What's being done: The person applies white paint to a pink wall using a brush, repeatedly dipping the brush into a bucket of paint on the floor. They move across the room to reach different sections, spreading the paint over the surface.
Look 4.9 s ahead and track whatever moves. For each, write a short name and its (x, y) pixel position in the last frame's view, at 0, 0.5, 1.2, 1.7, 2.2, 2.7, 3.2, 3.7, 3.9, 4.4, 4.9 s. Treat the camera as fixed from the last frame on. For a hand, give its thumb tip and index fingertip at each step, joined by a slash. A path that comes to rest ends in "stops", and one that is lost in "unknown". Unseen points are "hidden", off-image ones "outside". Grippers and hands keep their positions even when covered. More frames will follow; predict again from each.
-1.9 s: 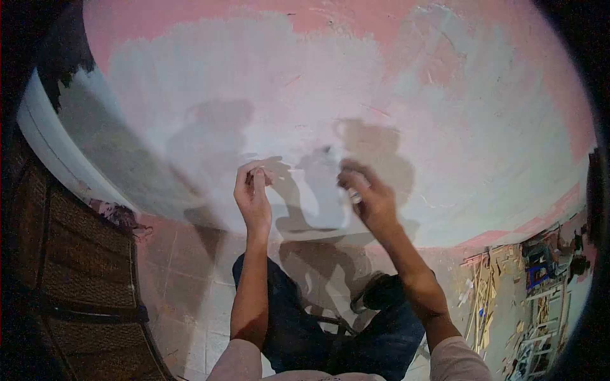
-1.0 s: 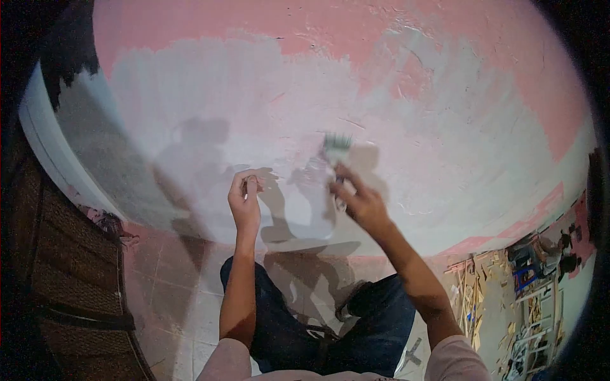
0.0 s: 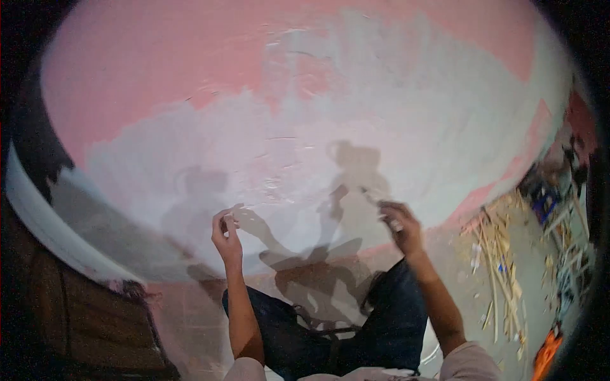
paintbrush: (379, 204) (493, 313) (449, 331) (456, 315) (440, 328) (440, 335) (425, 331) (420, 329) (424, 330) (422, 341) (411, 345)
left hand: (228, 219)/(231, 212) (313, 220)/(305, 199) (413, 253)/(408, 256) (377, 269)/(380, 271) (391, 253)/(389, 252) (445, 264)/(442, 266) (447, 268)/(448, 264) (449, 269)/(448, 267) (453, 269)/(451, 268) stops
right hand: (385, 222)/(381, 210) (499, 314)/(497, 314) (459, 331)/(456, 330) (455, 311)/(461, 309) (443, 329)/(447, 326) (445, 334)/(443, 336) (429, 330)/(426, 333) (424, 327)/(422, 329) (430, 330)/(424, 333) (425, 345)/(423, 345) (410, 343)/(407, 345)

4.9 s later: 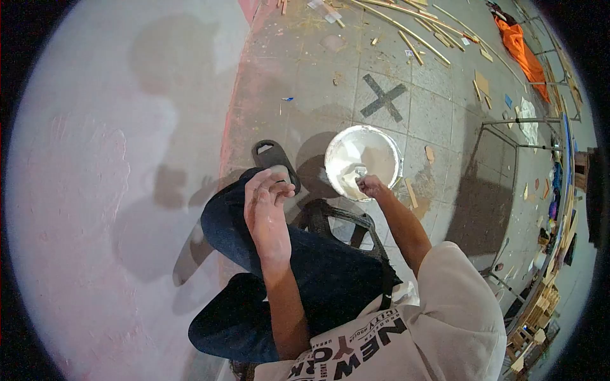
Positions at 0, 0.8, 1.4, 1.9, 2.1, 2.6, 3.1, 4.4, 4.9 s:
paintbrush: (361, 177) (357, 170) (369, 169) (369, 167) (371, 169) (381, 163) (275, 91) hidden hidden
right hand: (358, 176)/(357, 180) (360, 169)/(358, 174) (362, 175)/(360, 179) (361, 176)/(360, 179) (366, 173)/(363, 176) (394, 174)/(387, 174) (309, 70)/(289, 87) unknown

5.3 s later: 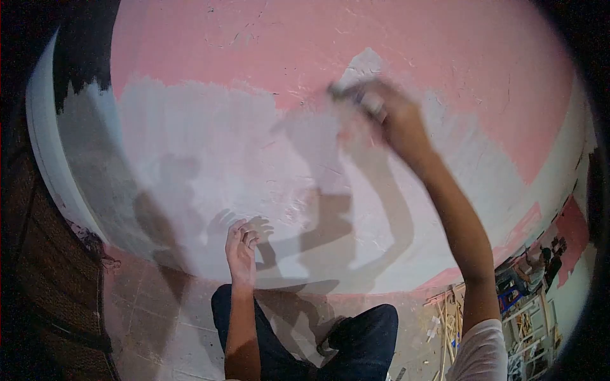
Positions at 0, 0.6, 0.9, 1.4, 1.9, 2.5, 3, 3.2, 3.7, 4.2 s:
paintbrush: (356, 97) (359, 67) (335, 94) (318, 133) (308, 126) (293, 145) (360, 85) (399, 84) (402, 81) (402, 89)
right hand: (362, 108)/(350, 92) (369, 79)/(357, 65) (349, 108)/(338, 94) (328, 142)/(316, 131) (324, 140)/(306, 127) (307, 158)/(291, 145) (370, 101)/(363, 87) (394, 108)/(390, 89) (399, 105)/(394, 88) (400, 105)/(397, 90)

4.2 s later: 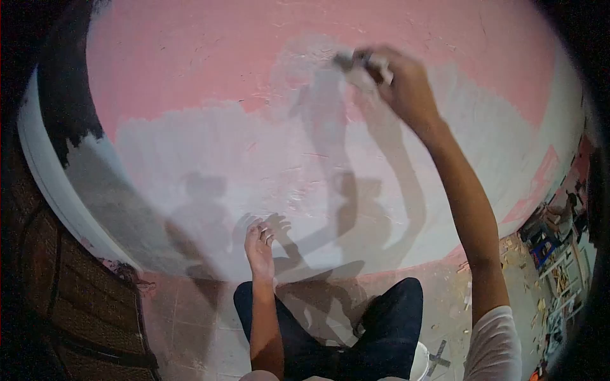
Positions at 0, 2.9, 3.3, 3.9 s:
paintbrush: (362, 64) hidden outside (427, 380)

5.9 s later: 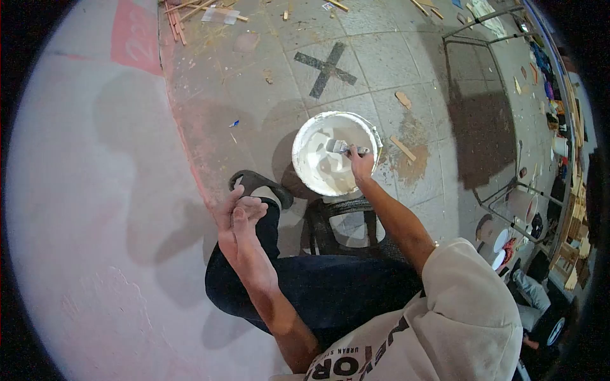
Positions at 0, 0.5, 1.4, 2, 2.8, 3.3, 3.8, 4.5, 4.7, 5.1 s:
paintbrush: (347, 149) (347, 153) (350, 164) (347, 160) (307, 129) (57, 323) hidden outside hidden outside
left hand: (235, 208)/(240, 189) (234, 209)/(240, 190) (255, 204)/(254, 181) (270, 189)/(270, 172) (200, 320)/(187, 296) outside outside outside stops
right hand: (351, 146)/(352, 147) (349, 149)/(352, 156) (355, 159)/(357, 164) (350, 157)/(353, 163) (325, 127)/(315, 133) (64, 324)/(61, 317) unknown

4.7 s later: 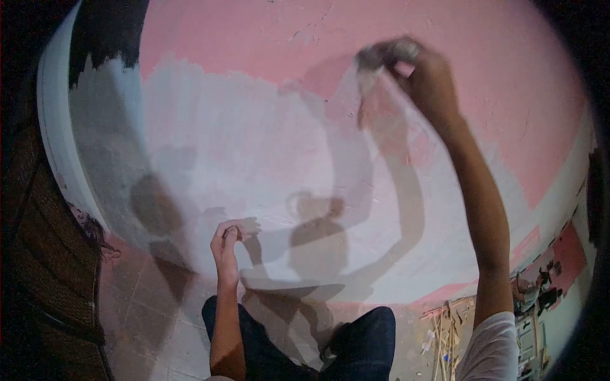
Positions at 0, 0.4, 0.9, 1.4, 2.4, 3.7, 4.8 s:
paintbrush: (383, 54) (322, 129) (358, 102) (347, 139) (343, 77) (312, 81) (277, 129)
right hand: (393, 64)/(385, 53) (331, 132)/(321, 121) (367, 113)/(355, 100) (350, 146)/(342, 135) (351, 93)/(338, 80) (327, 88)/(315, 78) (291, 138)/(279, 128)

